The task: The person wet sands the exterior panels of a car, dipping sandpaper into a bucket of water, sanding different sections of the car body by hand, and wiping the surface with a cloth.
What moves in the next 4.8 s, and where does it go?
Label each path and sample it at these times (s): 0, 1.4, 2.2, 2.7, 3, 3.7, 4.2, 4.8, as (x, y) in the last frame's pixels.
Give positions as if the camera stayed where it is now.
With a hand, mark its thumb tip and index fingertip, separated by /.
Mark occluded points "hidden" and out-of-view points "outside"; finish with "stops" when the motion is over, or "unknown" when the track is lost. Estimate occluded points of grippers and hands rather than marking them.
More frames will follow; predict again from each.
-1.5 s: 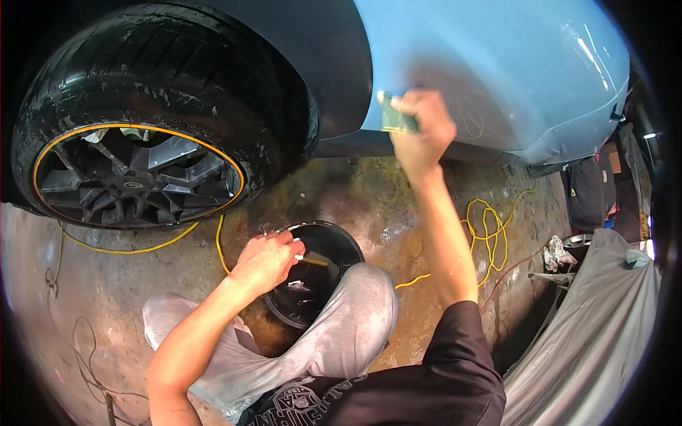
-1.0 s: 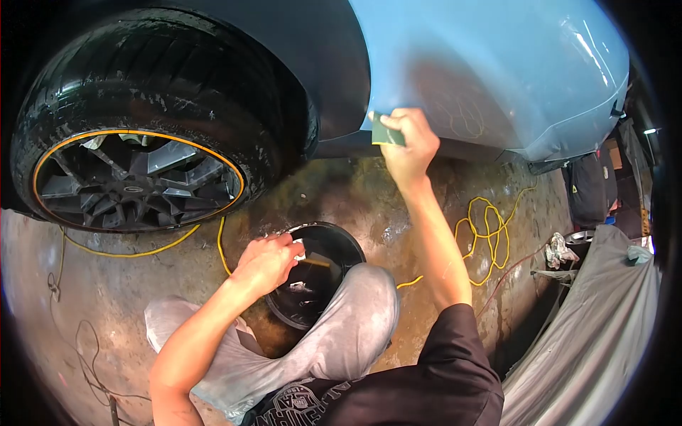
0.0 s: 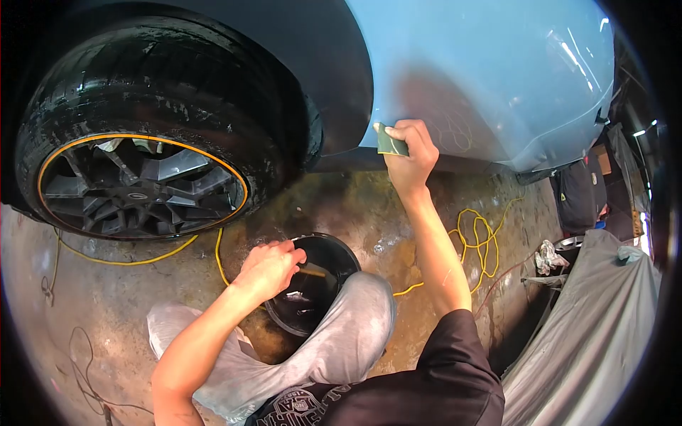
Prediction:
green folded sandpaper: (391, 142) (411, 80) (408, 113) (413, 97) (400, 144) (399, 51) outside outside
left hand: (292, 269)/(298, 261) (295, 262)/(300, 254) (293, 263)/(297, 254) (293, 264)/(298, 256) (293, 264)/(298, 255) (290, 259)/(293, 250) (279, 249)/(283, 240) (270, 242)/(274, 234)
right hand: (381, 128)/(389, 128) (403, 69)/(417, 62) (393, 98)/(409, 101) (400, 84)/(418, 86) (386, 130)/(398, 132) (382, 39)/(402, 32) outside unknown

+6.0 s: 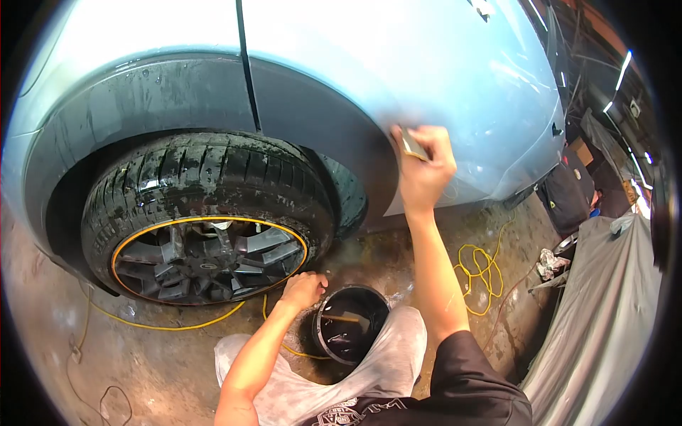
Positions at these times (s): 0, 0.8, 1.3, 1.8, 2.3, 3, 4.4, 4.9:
green folded sandpaper: (412, 146) (319, 58) (315, 36) (297, 34) (329, 64) (418, 148) (400, 274) (397, 275)
left hand: (321, 290)/(322, 285) (322, 287)/(325, 283) (320, 288)/(323, 282) (319, 288)/(321, 283) (320, 288)/(322, 282) (319, 290)/(322, 284) (419, 214)/(430, 180) (396, 165)/(399, 111)
right hand: (393, 129)/(410, 136) (304, 60)/(316, 58) (310, 61)/(324, 56) (293, 41)/(296, 41) (314, 61)/(324, 51) (396, 130)/(412, 134) (398, 269)/(397, 271) (395, 277)/(402, 266)

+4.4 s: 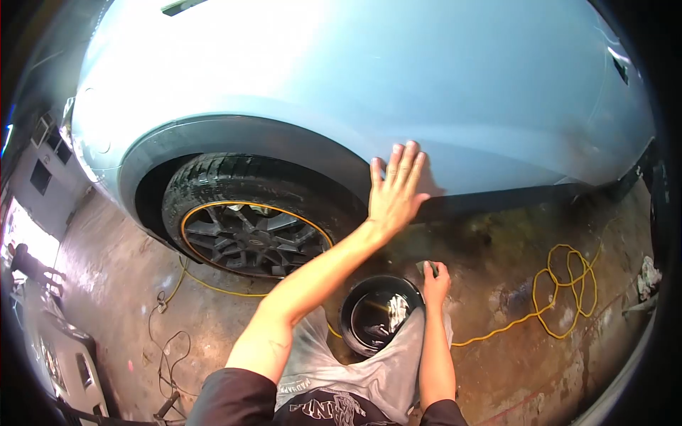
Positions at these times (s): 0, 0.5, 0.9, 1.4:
green folded sandpaper: (430, 268) (432, 271) (450, 257) (464, 313)
left hand: (426, 197)/(421, 154) (336, 145)/(299, 97) (394, 298)/(399, 289) (379, 329)/(393, 318)
right hand: (427, 263)/(430, 265) (429, 272)/(440, 261) (450, 256)/(454, 255) (459, 311)/(466, 310)

